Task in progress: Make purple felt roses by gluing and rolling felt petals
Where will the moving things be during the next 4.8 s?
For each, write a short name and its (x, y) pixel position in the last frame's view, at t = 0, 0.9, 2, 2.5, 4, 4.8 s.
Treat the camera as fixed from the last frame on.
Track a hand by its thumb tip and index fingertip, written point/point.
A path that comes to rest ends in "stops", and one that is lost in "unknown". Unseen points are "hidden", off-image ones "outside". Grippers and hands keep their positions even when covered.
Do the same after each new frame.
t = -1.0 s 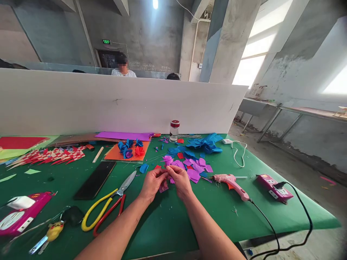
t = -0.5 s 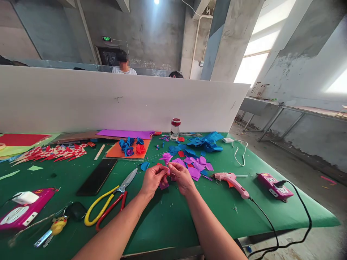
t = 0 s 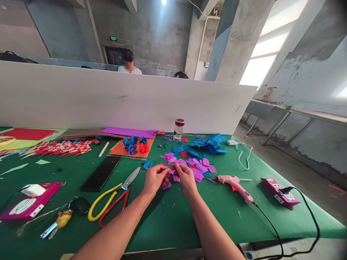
purple felt rose on a stem: (170, 158) (171, 164) (161, 135) (162, 144) (174, 150) (172, 150)
left hand: (170, 168)/(170, 171) (169, 169)/(170, 172) (167, 146)/(164, 148) (165, 153)/(164, 155) (172, 156)/(172, 159) (171, 157)/(171, 158)
right hand: (174, 163)/(171, 168) (169, 169)/(169, 170) (174, 156)/(175, 161) (179, 151)/(174, 154) (180, 153)/(181, 155) (183, 152)/(182, 153)

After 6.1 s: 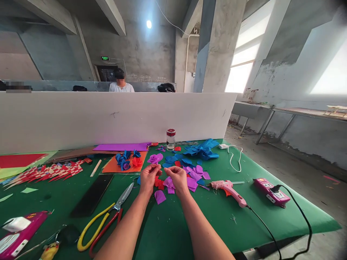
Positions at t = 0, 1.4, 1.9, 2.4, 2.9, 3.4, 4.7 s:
purple felt rose on a stem: (156, 159) (157, 161) (158, 165) (159, 165) (153, 162) stops
left hand: (161, 166)/(159, 167) (161, 169)/(159, 170) (161, 173)/(158, 175) (161, 174)/(159, 175) (157, 169)/(155, 170) stops
right hand: (164, 168)/(167, 172) (166, 170)/(168, 173) (167, 168)/(171, 171) (172, 177)/(176, 183) (195, 177)/(196, 181) (198, 172)/(201, 181) (200, 173)/(198, 174)

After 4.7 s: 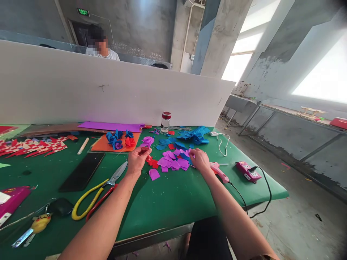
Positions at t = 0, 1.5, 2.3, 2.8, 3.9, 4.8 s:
purple felt rose on a stem: (147, 142) (151, 148) (153, 150) (151, 149) (152, 150) (161, 137)
purple felt petal: hidden (162, 146) (159, 152) (161, 148) (166, 149) (168, 149)
left hand: (152, 150)/(149, 151) (160, 156)/(156, 155) (157, 155)/(155, 158) (160, 156)/(157, 157) (160, 156)/(157, 155) (123, 150)/(120, 155)
right hand: (191, 156)/(189, 156) (164, 150)/(163, 151) (158, 155)/(155, 158) (161, 153)/(161, 154) (164, 152)/(165, 155) (167, 152)/(167, 155)

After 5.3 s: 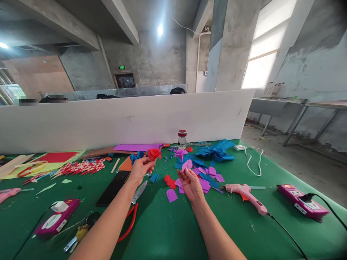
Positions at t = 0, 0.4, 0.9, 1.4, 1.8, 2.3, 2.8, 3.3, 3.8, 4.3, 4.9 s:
red felt rose: (154, 154) (161, 167) (156, 167) (146, 165) (152, 173) (163, 179) (164, 178) (156, 170) (149, 161) (149, 157) (152, 162)
left hand: (155, 161)/(155, 164) (164, 172)/(164, 173) (162, 173)/(163, 174) (154, 176)/(154, 176) (158, 183)/(159, 186) (162, 182)/(163, 184) (158, 181)/(161, 182) (157, 178)/(158, 181) (151, 169)/(148, 171) (149, 163)/(149, 165) (146, 167)/(146, 167)

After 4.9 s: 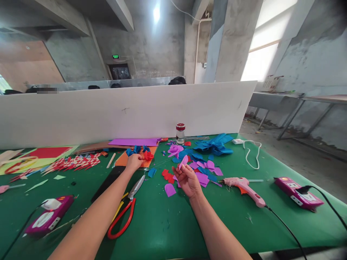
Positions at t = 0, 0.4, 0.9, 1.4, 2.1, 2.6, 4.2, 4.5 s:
left hand: (143, 161)/(143, 162) (149, 154)/(146, 156) (149, 154)/(146, 150) unknown

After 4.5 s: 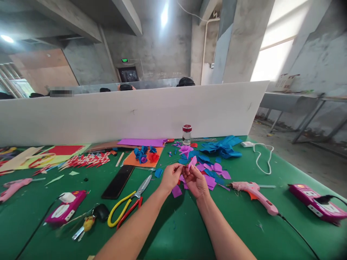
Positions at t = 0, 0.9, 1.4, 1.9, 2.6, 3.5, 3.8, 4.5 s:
purple felt rose on a stem: (186, 150) (175, 154) (170, 153) (177, 159) (175, 156) (174, 160) (179, 162) (179, 164)
purple felt petal: (192, 162) (184, 165) (186, 162) (186, 160) (188, 159) (188, 159) (189, 160) (185, 160)
left hand: (184, 166)/(187, 169) (180, 166)/(180, 165) (175, 163)/(174, 163) (182, 168)/(180, 168) (182, 167)/(179, 167) (180, 167)/(180, 169) (181, 169)/(181, 171) (179, 169)/(180, 172)
right hand: (190, 166)/(192, 167) (182, 168)/(184, 169) (185, 165)/(187, 168) (188, 163)/(186, 169) (191, 162)/(190, 167) (190, 162)/(187, 167) (189, 163)/(186, 169) (186, 164)/(186, 164)

